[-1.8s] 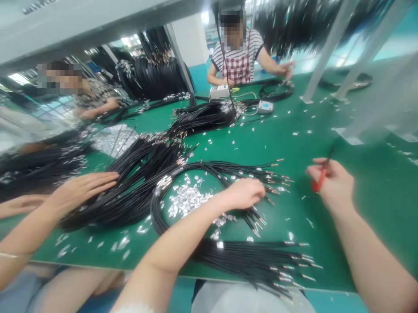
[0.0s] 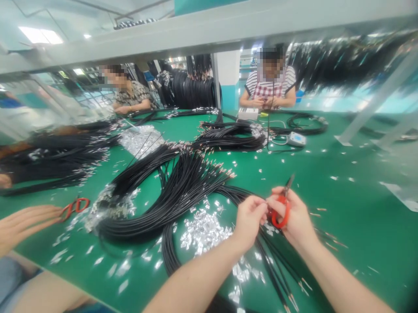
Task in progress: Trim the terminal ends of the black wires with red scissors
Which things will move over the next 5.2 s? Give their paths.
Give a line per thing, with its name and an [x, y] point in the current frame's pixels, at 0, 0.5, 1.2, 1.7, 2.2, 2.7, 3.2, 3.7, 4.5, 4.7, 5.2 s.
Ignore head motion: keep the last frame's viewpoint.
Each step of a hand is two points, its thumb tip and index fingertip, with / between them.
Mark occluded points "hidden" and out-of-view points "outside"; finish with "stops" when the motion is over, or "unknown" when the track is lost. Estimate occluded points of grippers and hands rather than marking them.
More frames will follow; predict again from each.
red-handled scissors: [283, 204] [281, 215] [278, 217] [286, 215] [292, 214] [288, 215] [290, 215] [276, 220] [274, 224] [275, 224] [276, 219]
black wire with metal terminal: [267, 203] [257, 193] [261, 196] [256, 192] [271, 207] [271, 209] [271, 207] [263, 197] [262, 201] stops
left hand: [266, 204]/[266, 207] [260, 195]/[256, 198] [263, 199]/[257, 200] [259, 196]/[254, 198] [272, 209]/[267, 208] [274, 212]/[270, 216] [271, 210]/[267, 211] [263, 201]/[261, 203] [264, 198]/[261, 199] [263, 198]/[261, 200] [259, 196]/[258, 200]
right hand: [269, 198]/[274, 192] [268, 212]/[271, 202] [266, 212]/[269, 202] [269, 207]/[272, 199] [273, 203]/[275, 196] [271, 204]/[275, 198] [272, 205]/[276, 200] [260, 211]/[262, 202] [258, 218]/[261, 212] [258, 217]/[261, 210] [259, 211]/[267, 205]

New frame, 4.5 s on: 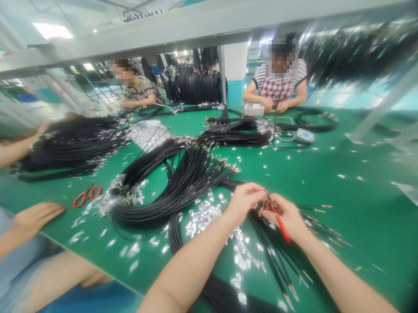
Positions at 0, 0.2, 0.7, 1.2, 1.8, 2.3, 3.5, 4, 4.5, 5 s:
red-handled scissors: [277, 217] [278, 217] [280, 213] [291, 221] [287, 221] [281, 224] [290, 221] [287, 219] [286, 215] [272, 200]
black wire with metal terminal: [266, 195] [267, 195] [264, 194] [262, 187] [264, 190] [264, 190] [267, 190] [266, 188] [260, 186] [257, 186]
left hand: [268, 192]/[265, 193] [268, 192]/[265, 194] [263, 190]/[262, 194] [262, 188]/[259, 192] [260, 190]/[260, 196] [259, 189]/[259, 196] [263, 192]/[264, 193] [262, 191]/[263, 191] [261, 188]/[260, 192] [256, 190]/[253, 194]
right hand: [261, 211]/[264, 206] [262, 210]/[265, 204] [263, 204]/[270, 199] [270, 209]/[277, 220] [268, 209]/[278, 226] [268, 207]/[266, 221] [279, 205]/[274, 222] [274, 205]/[273, 220] [270, 208]/[274, 204] [269, 194]/[272, 193]

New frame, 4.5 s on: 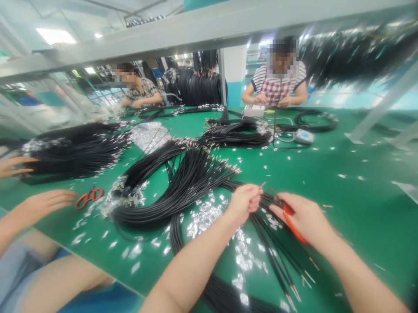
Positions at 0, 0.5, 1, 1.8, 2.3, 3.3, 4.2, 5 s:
red-handled scissors: [287, 215] [273, 200] [271, 200] [275, 202] [276, 201] [284, 207] [295, 215] [290, 214]
black wire with metal terminal: [261, 186] [258, 187] [255, 188] [258, 188] [258, 187] [265, 193] [270, 197] [272, 202]
left hand: [262, 189]/[261, 192] [257, 191]/[254, 194] [255, 192]/[252, 194] [260, 190]/[258, 194] [261, 190]/[257, 192] [271, 197]/[264, 199] [274, 205]/[269, 204] [271, 206]/[267, 209]
right hand: [272, 208]/[275, 205] [270, 194]/[273, 193] [270, 194]/[273, 195] [270, 196]/[279, 197] [283, 196]/[283, 200] [288, 200]/[290, 204] [292, 208]/[300, 212] [307, 217]/[303, 224]

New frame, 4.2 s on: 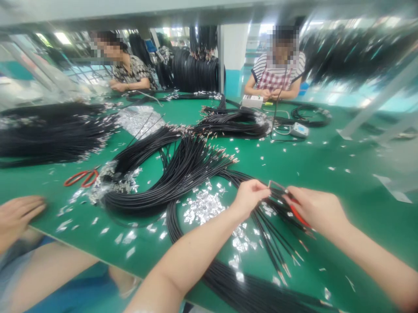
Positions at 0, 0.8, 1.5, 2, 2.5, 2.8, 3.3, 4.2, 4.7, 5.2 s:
red-handled scissors: [291, 202] [287, 200] [318, 213] [355, 224] [372, 228] [371, 230] [320, 200] [289, 190] [288, 190] [294, 188]
black wire with metal terminal: [268, 185] [269, 190] [274, 190] [298, 205] hidden hidden hidden hidden hidden hidden
black wire with metal terminal: hidden hidden hidden hidden hidden [301, 247] [291, 200] [274, 188] [276, 192] [277, 190]
left hand: [272, 192]/[267, 192] [268, 194]/[265, 196] [273, 194]/[270, 198] [293, 209]/[298, 211] [289, 253]/[288, 245] [294, 255]/[293, 256] [295, 203]/[285, 201] [281, 193]/[269, 192] [279, 193]/[273, 195] [277, 191]/[273, 197]
right hand: [289, 195]/[295, 199] [303, 203]/[299, 209] [309, 204]/[312, 205] [341, 211]/[343, 206] [356, 215]/[359, 207] [355, 217]/[357, 210] [307, 196]/[307, 185] [276, 184]/[277, 177] [276, 184]/[278, 178] [280, 184]/[282, 177]

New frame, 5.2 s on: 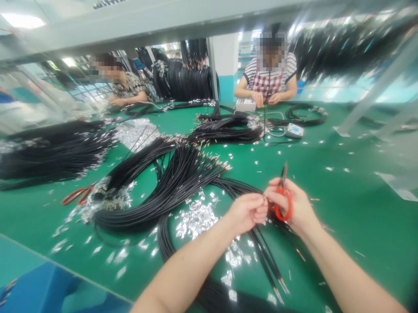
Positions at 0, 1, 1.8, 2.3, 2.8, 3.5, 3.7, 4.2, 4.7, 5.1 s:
red-handled scissors: [283, 196] [270, 207] [277, 210] [275, 210] [274, 211] [284, 200] [283, 202] [283, 202] [285, 205] [278, 204]
black wire with metal terminal: [266, 198] [255, 186] [258, 189] [259, 189] [259, 189] [261, 191] [263, 194] [266, 198] [265, 195] [259, 189]
left hand: [266, 200]/[263, 206] [255, 187]/[253, 193] [255, 191]/[256, 195] [255, 191]/[257, 194] [255, 192]/[257, 195] [259, 193]/[258, 196] [263, 197]/[261, 200] [268, 201]/[261, 204] [267, 199]/[260, 202] [262, 194]/[259, 198]
right hand: [267, 192]/[271, 184] [258, 204]/[262, 197] [261, 208]/[257, 203] [259, 207]/[261, 204] [259, 206]/[261, 201] [266, 192]/[269, 183] [265, 194]/[269, 186] [266, 193]/[270, 188] [266, 192]/[271, 190] [260, 195]/[267, 192]

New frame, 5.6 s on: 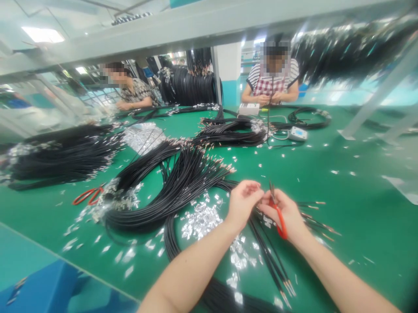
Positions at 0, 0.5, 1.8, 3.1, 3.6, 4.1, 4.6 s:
red-handled scissors: [277, 211] [278, 211] [284, 219] [274, 204] [275, 207] [284, 206] [283, 206]
left hand: [263, 192]/[261, 188] [261, 192]/[262, 195] [257, 194]/[254, 198] [262, 191]/[257, 194] [262, 192]/[257, 194] [267, 195]/[263, 197] [269, 198]/[261, 198]
right hand: [258, 204]/[265, 201] [260, 201]/[269, 197] [269, 203]/[268, 221] [278, 197]/[275, 194] [284, 202]/[282, 205] [283, 200]/[290, 205] [288, 202]/[287, 204]

